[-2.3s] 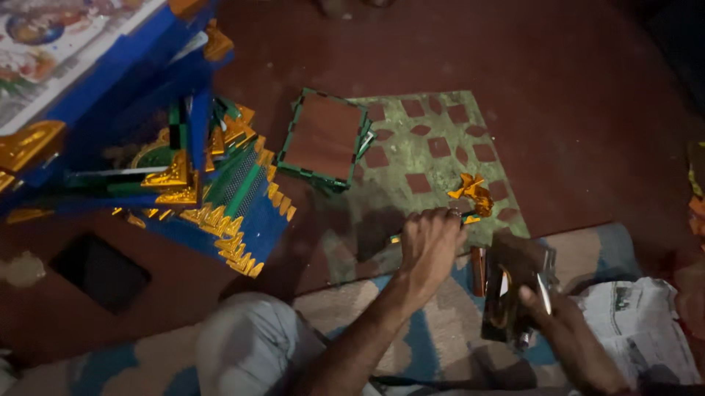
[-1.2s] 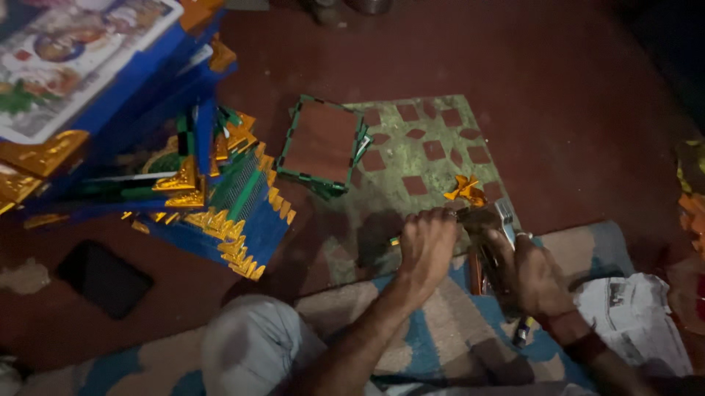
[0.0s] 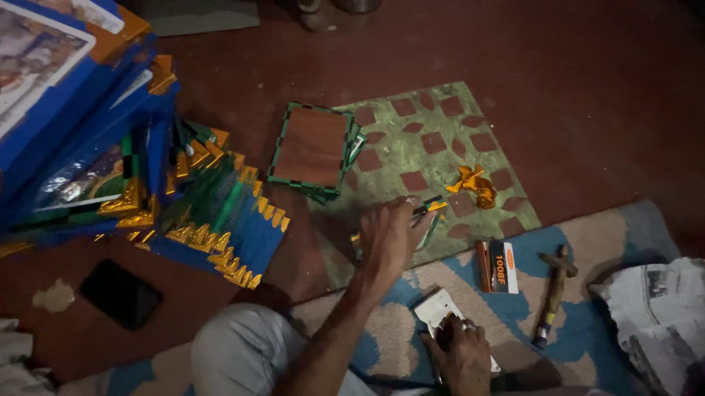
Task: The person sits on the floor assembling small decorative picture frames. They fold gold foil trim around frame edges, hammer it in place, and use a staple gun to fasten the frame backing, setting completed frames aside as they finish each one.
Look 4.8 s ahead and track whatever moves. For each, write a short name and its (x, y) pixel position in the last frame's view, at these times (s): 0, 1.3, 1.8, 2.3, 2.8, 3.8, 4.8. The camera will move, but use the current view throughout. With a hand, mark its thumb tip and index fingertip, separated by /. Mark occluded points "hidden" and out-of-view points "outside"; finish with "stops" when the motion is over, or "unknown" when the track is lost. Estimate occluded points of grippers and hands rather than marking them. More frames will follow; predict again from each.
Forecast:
metal staple gun: (449, 327) (444, 320) (453, 298) (421, 277) (413, 275) (435, 326) (440, 331)
small wooden-handled hammer: (553, 295) (553, 295) (553, 295) (553, 295) (553, 295) (553, 295) (436, 244)
green frame with blue and pink goddess picture: (416, 223) (419, 209) (432, 213) (440, 213) (438, 212) stops
left hand: (435, 215)/(419, 200) (383, 214)/(379, 199) (405, 235)/(398, 221) (405, 241)/(402, 221) (403, 240)/(400, 219) (394, 227)/(395, 219) (404, 235)/(398, 223)
right hand: (425, 338)/(450, 317) (433, 334)/(448, 304) (474, 293)/(471, 289) (444, 274)/(436, 255) (427, 265)/(446, 261) (429, 329)/(443, 316) (461, 279)/(460, 261)

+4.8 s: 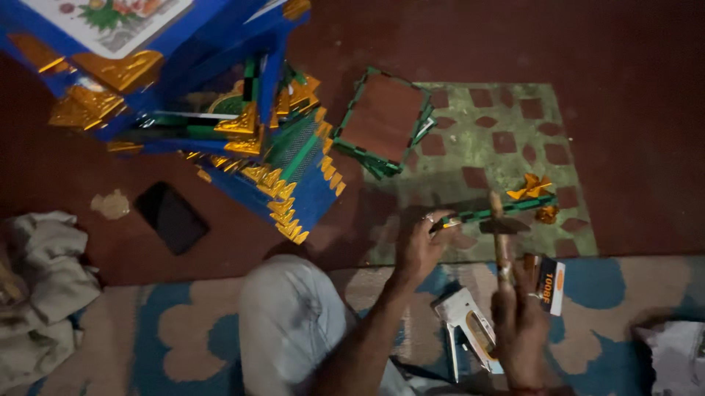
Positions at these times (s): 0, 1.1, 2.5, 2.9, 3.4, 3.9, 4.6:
small wooden-handled hammer: (502, 247) (561, 256) (606, 308) stops
green frame with blue and pink goddess picture: (490, 213) (487, 214) (463, 223) (462, 224) (436, 238) stops
gold foil corner piece: hidden hidden (514, 220) (501, 219) (493, 236) (495, 238) (501, 239)
left hand: (454, 231)/(449, 217) (449, 226)/(443, 210) (449, 227)/(463, 210) (449, 229)/(464, 212) (487, 244)/(482, 230) (474, 249)/(488, 231) (486, 253)/(491, 231)
right hand: (508, 288)/(508, 270) (549, 277)/(551, 268) (526, 231)/(522, 219) (508, 223)/(505, 209) (497, 245)/(498, 226) (493, 248)/(500, 243) (496, 273)/(509, 257)

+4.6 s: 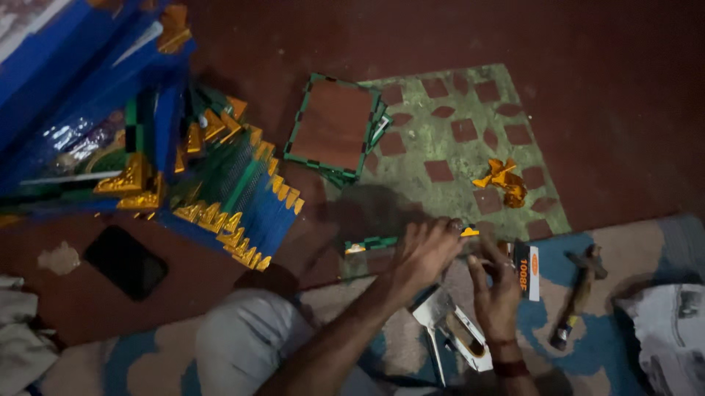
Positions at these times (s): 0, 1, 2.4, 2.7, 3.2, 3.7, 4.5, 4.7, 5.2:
metal staple gun: (451, 331) (508, 286) (457, 329) (461, 336) (461, 336) (461, 336) (461, 336) (461, 336) (454, 330)
small wooden-handled hammer: (579, 295) (579, 295) (579, 295) (576, 291) (574, 274) (499, 253) (524, 261) (574, 283) (562, 314)
green frame with blue and pink goddess picture: (402, 242) (416, 237) (410, 242) (409, 242) (409, 243) (410, 244) (408, 244) (405, 243) (475, 187)
gold foil corner piece: (470, 232) (484, 228) (474, 229) (473, 229) (475, 230) (478, 231) (475, 230) (472, 228) (451, 195)
left hand: (458, 248)/(459, 225) (467, 240)/(466, 230) (465, 242)/(456, 232) (466, 243)/(456, 232) (468, 246)/(460, 232) (468, 245)/(455, 242) (468, 245)/(456, 239) (470, 224)/(470, 227) (445, 209)/(440, 186)
right hand: (473, 265)/(485, 246) (529, 286)/(540, 298) (456, 337)/(472, 322) (573, 294)/(599, 296) (572, 311)/(547, 303) (511, 288)/(503, 298) (537, 283)/(521, 303) (577, 295)/(571, 297) (454, 338)/(468, 314)

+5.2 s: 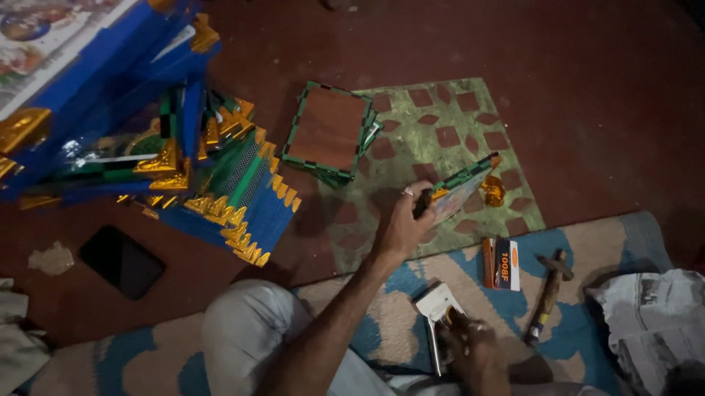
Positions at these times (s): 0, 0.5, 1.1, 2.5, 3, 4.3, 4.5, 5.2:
metal staple gun: (444, 321) (475, 318) (491, 245) (439, 317) stops
small wooden-handled hammer: (549, 295) (549, 295) (549, 295) (549, 295) (552, 286) (464, 203) (468, 204) (556, 285)
green frame with blue and pink goddess picture: (460, 187) (464, 191) (466, 192) (459, 184) (473, 189) (457, 196) (461, 197) (437, 218)
gold foil corner piece: (438, 195) (452, 205) hidden (448, 203) (448, 204) hidden hidden (415, 179)
left hand: (433, 207)/(428, 187) (452, 212)/(446, 196) (458, 216)/(457, 195) (447, 214)/(446, 187) (446, 212)/(446, 200) (457, 217)/(455, 200) (459, 215)/(455, 198) (415, 185)/(416, 176)
right hand: (444, 332)/(455, 309) (478, 315)/(488, 300) (502, 238)/(523, 269) (425, 326)/(443, 313) (535, 283)/(554, 295) (497, 241)/(502, 212) (499, 240)/(502, 215) (552, 265)/(565, 260)

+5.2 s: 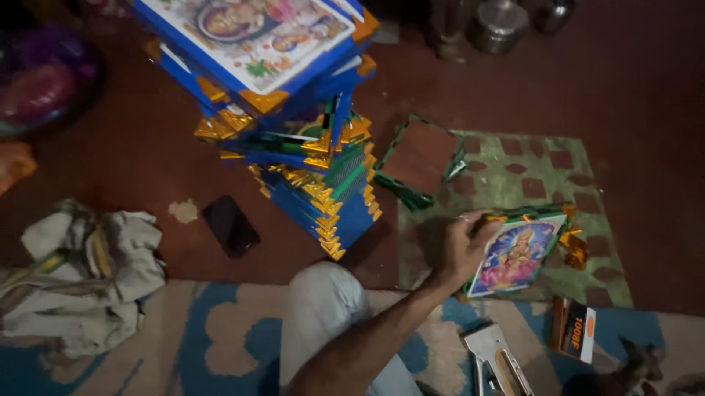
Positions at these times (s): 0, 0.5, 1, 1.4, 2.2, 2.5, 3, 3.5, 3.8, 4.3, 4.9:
green frame with blue and pink goddess picture: (518, 253) (326, 326) (437, 308) (531, 221) hidden hidden hidden hidden (360, 109) stops
green frame with yellow picture and brown backing: (420, 157) (420, 157) (420, 157) (420, 157) hidden hidden (431, 161) (551, 240) (496, 265) (495, 245) (506, 240)
gold foil corner piece: (496, 219) (330, 225) (473, 230) (479, 244) hidden hidden hidden hidden hidden hidden hidden
left hand: (495, 224)/(497, 217) (266, 289)/(264, 272) (369, 245)/(383, 244) (456, 208)/(445, 218) (356, 307)/(347, 304) (365, 309)/(358, 303) (463, 313)/(463, 303) (458, 209)/(459, 203) (478, 225)/(474, 216) (475, 239)/(474, 225) (482, 237)/(485, 221)
right hand: (637, 354)/(654, 353) (559, 322)/(566, 323) (514, 309)/(515, 313) (557, 257)/(551, 263) (383, 146)/(396, 138) (395, 186)/(405, 163) (412, 193)/(400, 174) (596, 289)/(601, 273) (522, 309)/(530, 297) (536, 262)/(550, 258) (559, 264)/(557, 255)

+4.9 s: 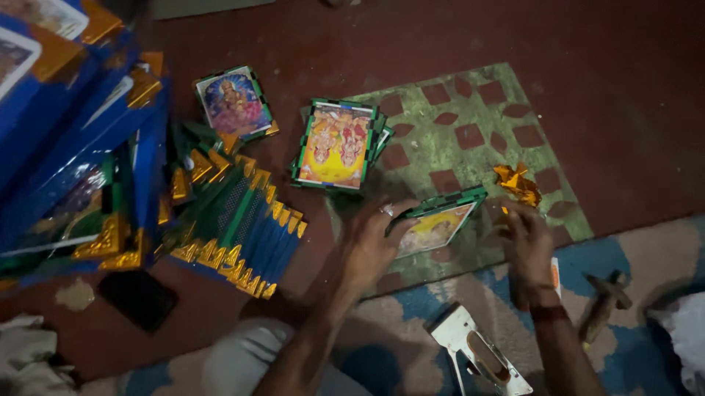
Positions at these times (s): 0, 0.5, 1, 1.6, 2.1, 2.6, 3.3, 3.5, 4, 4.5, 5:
metal staple gun: (476, 354) (476, 354) (476, 354) (476, 354) (475, 346) (545, 313) (514, 280) (517, 254) (488, 331) (471, 353) (471, 353)
small wooden-handled hammer: (600, 310) (600, 310) (600, 310) (600, 310) (600, 310) (600, 310) (600, 310) (600, 310) (600, 310) (596, 313) (568, 280)
green frame with yellow picture and brown backing: (437, 222) (436, 238) (434, 235) (441, 234) (422, 246) stops
gold foil corner piece: (504, 210) (495, 209) (485, 207) (489, 221) stops
left hand: (414, 221)/(412, 202) (415, 228)/(419, 209) (418, 230)/(421, 211) (480, 234)/(467, 224) (474, 241)/(475, 229) (479, 233)/(473, 226) (474, 239)/(479, 231) (472, 236)/(477, 229) (475, 235)/(471, 232) (478, 236)/(466, 230) (483, 237)/(473, 230)
right hand: (508, 213)/(504, 201) (503, 231)/(496, 211) (482, 221)/(484, 196) (487, 233)/(489, 204) (459, 368)/(485, 328) (565, 309)/(561, 317) (536, 256)/(565, 272) (542, 251)/(569, 264) (501, 329)/(518, 319) (566, 305)/(591, 311) (587, 304)/(567, 297)

